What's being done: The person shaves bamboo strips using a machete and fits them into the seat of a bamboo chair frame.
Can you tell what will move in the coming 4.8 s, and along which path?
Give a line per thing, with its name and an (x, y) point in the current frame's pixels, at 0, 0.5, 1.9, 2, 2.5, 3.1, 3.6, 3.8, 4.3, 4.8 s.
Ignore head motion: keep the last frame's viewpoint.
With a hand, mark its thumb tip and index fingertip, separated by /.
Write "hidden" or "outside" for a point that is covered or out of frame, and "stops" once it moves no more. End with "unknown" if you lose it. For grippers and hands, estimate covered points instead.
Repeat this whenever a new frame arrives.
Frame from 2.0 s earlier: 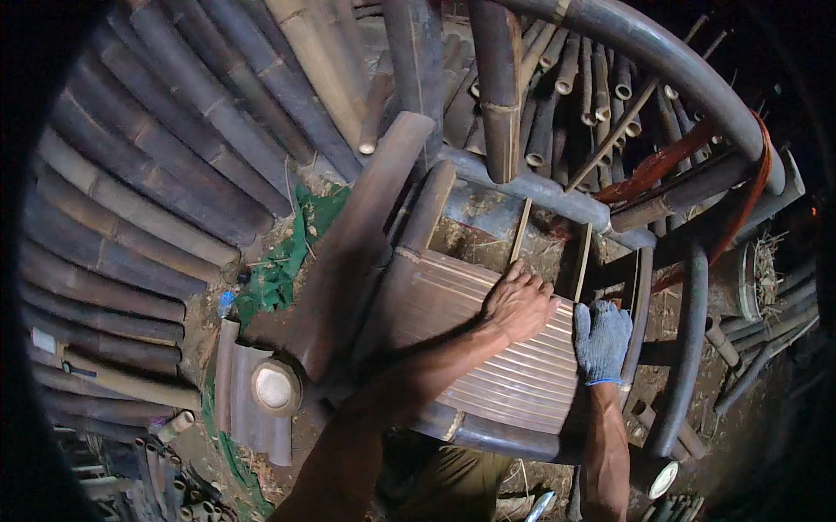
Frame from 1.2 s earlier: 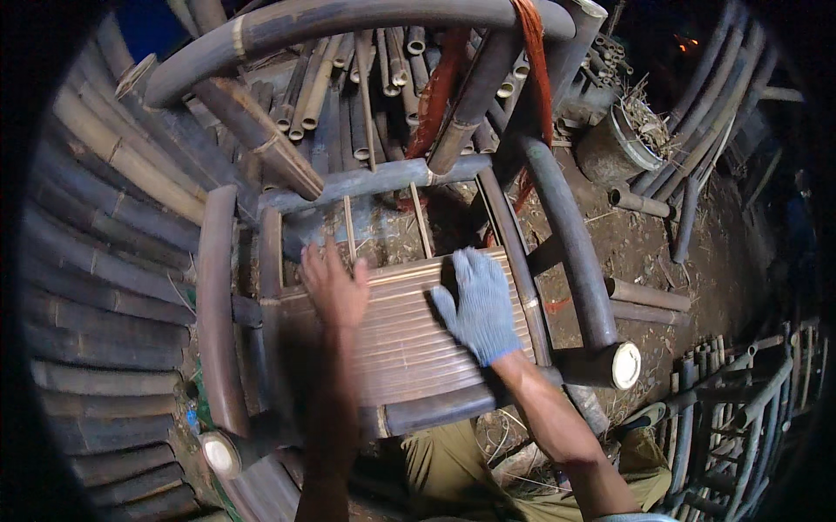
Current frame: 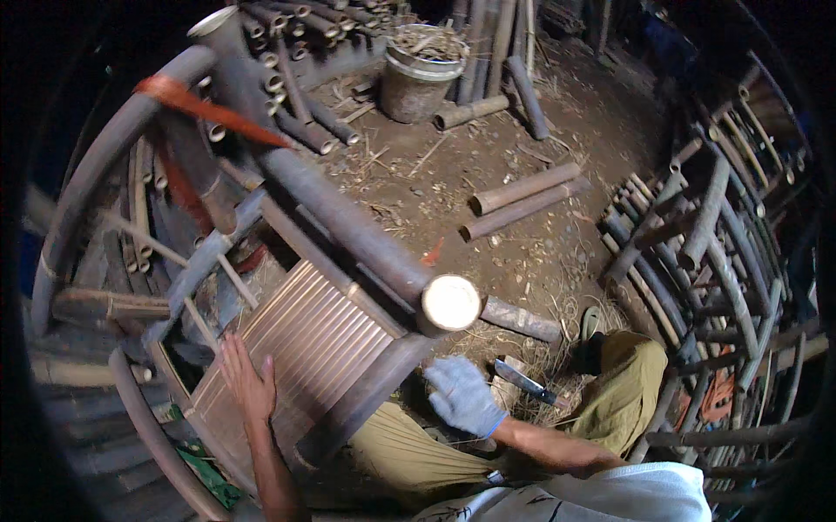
machete with wooden handle: (522, 381) (522, 381) (522, 373) (525, 373) (519, 379) (542, 349) (586, 412) (582, 397) (552, 400) (554, 391)
brown bamboo tube section: hidden hidden outside outside (359, 509) outside outside outside outside outside
left hand: (266, 359)/(234, 334) (267, 397)/(235, 383) (308, 398)/(277, 378) (330, 442)/(302, 426) (349, 498)/(349, 505) outside outside/(282, 502) (329, 518)/(322, 457) outside/(359, 460) (473, 486)/(453, 426)
right hand: (436, 397)/(431, 368) (615, 301)/(635, 291) (540, 397)/(537, 386) (542, 398)/(539, 383) (549, 395)/(551, 384) (530, 380)/(531, 373) (555, 440)/(540, 425) (545, 435)/(538, 414) (546, 428)/(524, 423) (532, 430)/(526, 410)

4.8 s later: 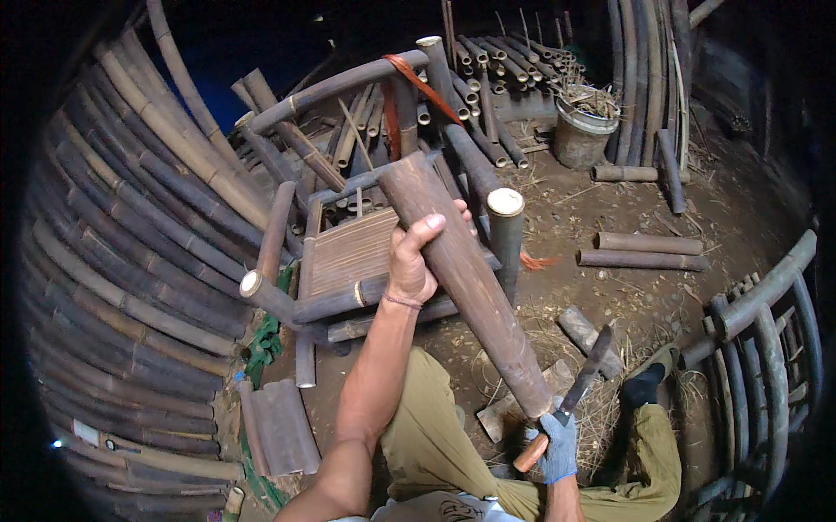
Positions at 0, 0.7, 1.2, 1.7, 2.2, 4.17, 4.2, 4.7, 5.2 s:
machete with wooden handle: (583, 378) (597, 388) (584, 363) (547, 355) (546, 359) (577, 343) (574, 339) (551, 341) (551, 355)
brown bamboo tube section: (470, 284) (542, 379) (547, 354) (552, 360) (554, 364) (562, 322) (561, 325) (559, 347) (560, 362)
left hand: (438, 220)/(456, 207) (526, 411)/(547, 369) (532, 377)/(537, 329) (530, 379)/(535, 334) (533, 381)/(536, 337) (539, 345)/(542, 326) (539, 350)/(543, 333) (538, 374)/(542, 362) (536, 382)/(544, 337)
right hand: (544, 416)/(554, 403) (567, 432)/(589, 415) (559, 430)/(573, 412) (531, 421)/(548, 404) (529, 426)/(546, 407) (562, 414)/(574, 391) (558, 411)/(572, 388) (538, 410)/(552, 390) (539, 421)/(550, 405)

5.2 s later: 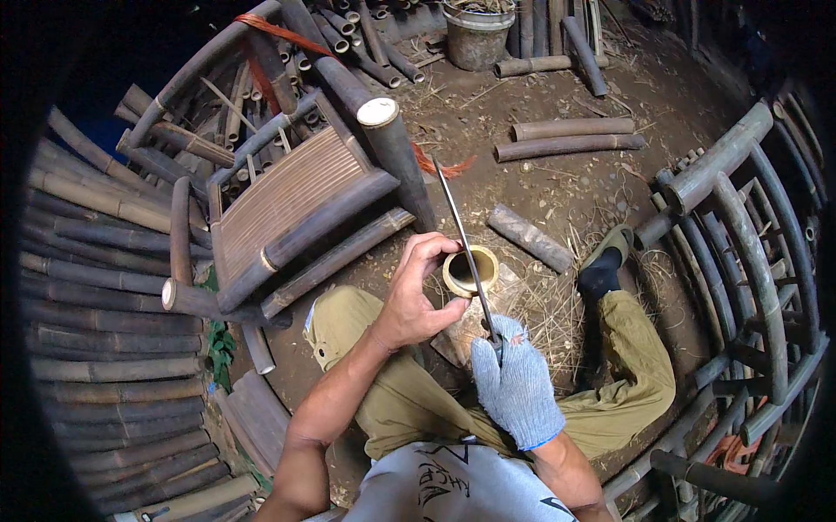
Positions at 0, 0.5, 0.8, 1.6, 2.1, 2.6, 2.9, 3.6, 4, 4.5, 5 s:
machete with wooden handle: (470, 265) (470, 268) (469, 264) (490, 251) (473, 257) (516, 235) (527, 220) (480, 308) (489, 324) (491, 320) (571, 311)
brown bamboo tube section: (470, 274) (471, 280) (472, 276) (476, 261) (460, 244) (492, 239) (507, 223) (472, 228) (492, 243) (488, 212) (476, 207)
split bamboo half: hidden hidden hidden hidden hidden hidden hidden (454, 278) (458, 289) (453, 243) (448, 207)
left hand: (464, 300)/(454, 247) (459, 305)/(452, 253) (449, 302)/(442, 240) (529, 166)/(521, 158) (474, 152)/(469, 148) (535, 199)/(524, 186) (558, 183)/(544, 180) (477, 227)/(469, 211) (468, 254)/(470, 238) (471, 157)/(463, 146) (465, 136)/(457, 129)
right hand: (478, 346)/(488, 324) (479, 350)/(489, 338) (480, 344)/(490, 338) (493, 319)/(508, 326) (478, 303)/(493, 302) (509, 266)/(520, 273) (548, 243)/(555, 233) (488, 343)/(500, 347) (488, 353)/(497, 360) (499, 350)/(508, 354) (555, 357)/(556, 367)

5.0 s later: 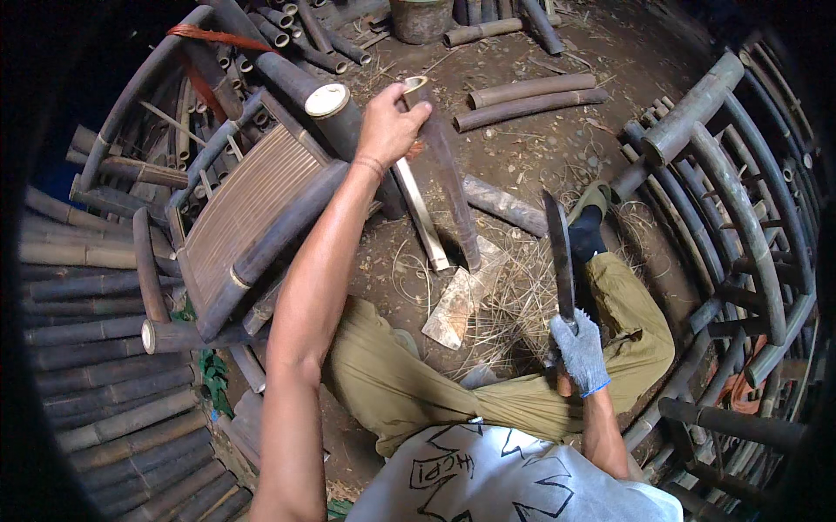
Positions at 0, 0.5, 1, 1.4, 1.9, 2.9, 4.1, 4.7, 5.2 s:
machete with wooden handle: (563, 271) (545, 271) (543, 197) (498, 194) (476, 210) (490, 213) (489, 209) (519, 188) (541, 215)
brown bamboo tube section: (448, 176) (379, 178) (407, 191) (442, 207) (461, 245) (479, 251) (458, 246) (434, 213) (388, 192)
left hand: (427, 103)/(417, 97) (360, 130)/(351, 117) (427, 190)/(424, 173) (457, 229)/(444, 214) (475, 253)/(468, 239) (489, 254)/(479, 241) (482, 238)/(473, 228) (463, 229)/(456, 211) (398, 178)/(380, 168)
right hand: (553, 321)/(556, 331) (533, 314)/(533, 325) (533, 277)/(538, 268) (510, 281)/(510, 268) (496, 300)/(497, 278) (505, 300)/(521, 297) (511, 296)/(521, 286) (518, 302)/(513, 285) (540, 298)/(530, 285)

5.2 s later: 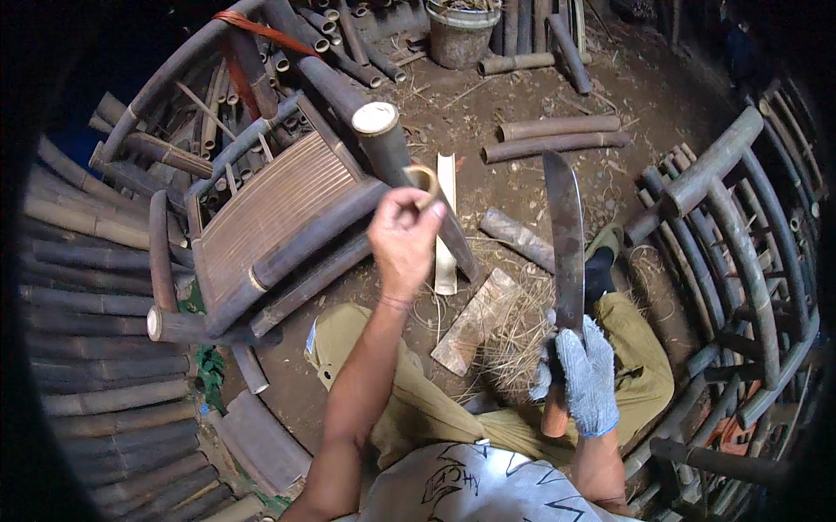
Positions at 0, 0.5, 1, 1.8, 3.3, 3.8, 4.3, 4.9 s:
machete with wooden handle: (568, 258) (571, 266) (587, 300) (544, 228) (474, 268) (475, 270) (510, 284) (521, 272)
brown bamboo tube section: (444, 224) (489, 221) (551, 256) (573, 269) stops
split bamboo half: (445, 224) (445, 224) (445, 224) (489, 222) (460, 274) stops
left hand: (440, 207)/(424, 195) (459, 144)/(445, 129) (490, 232)/(467, 219) (467, 284)/(457, 246) (493, 298)/(489, 284) (490, 299)/(489, 284) (494, 298)/(495, 286) (492, 291)/(490, 277)
right hand: (559, 335)/(550, 322) (537, 333)/(559, 307) (560, 340)/(567, 339) (511, 278)/(520, 262) (507, 353)/(520, 320) (508, 351)/(523, 321) (535, 354)/(535, 331) (544, 349)/(545, 320)

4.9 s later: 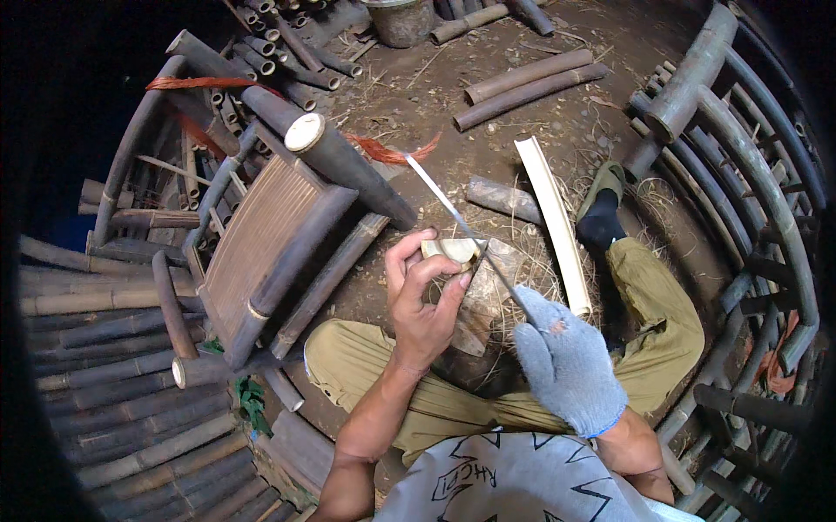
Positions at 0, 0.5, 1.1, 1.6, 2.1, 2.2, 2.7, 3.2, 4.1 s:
machete with wooden handle: (481, 251) (452, 263) (450, 266) (451, 260) (456, 254) (455, 254) (456, 264) (453, 260) (410, 144)
left hand: (461, 276)/(450, 263) (474, 289)/(464, 270) (475, 290)/(465, 271) (473, 285)/(464, 266) (472, 283)/(466, 265) (472, 284)/(466, 266) (471, 285)/(463, 266) (465, 282)/(458, 264) (649, 231)/(627, 129)
right hand: (522, 333)/(522, 298) (498, 344)/(513, 315) (501, 350)/(512, 313) (502, 343)/(512, 306) (504, 336)/(514, 317) (503, 337)/(515, 318) (505, 341)/(521, 331) (499, 335)/(516, 330) (509, 294)/(512, 293)

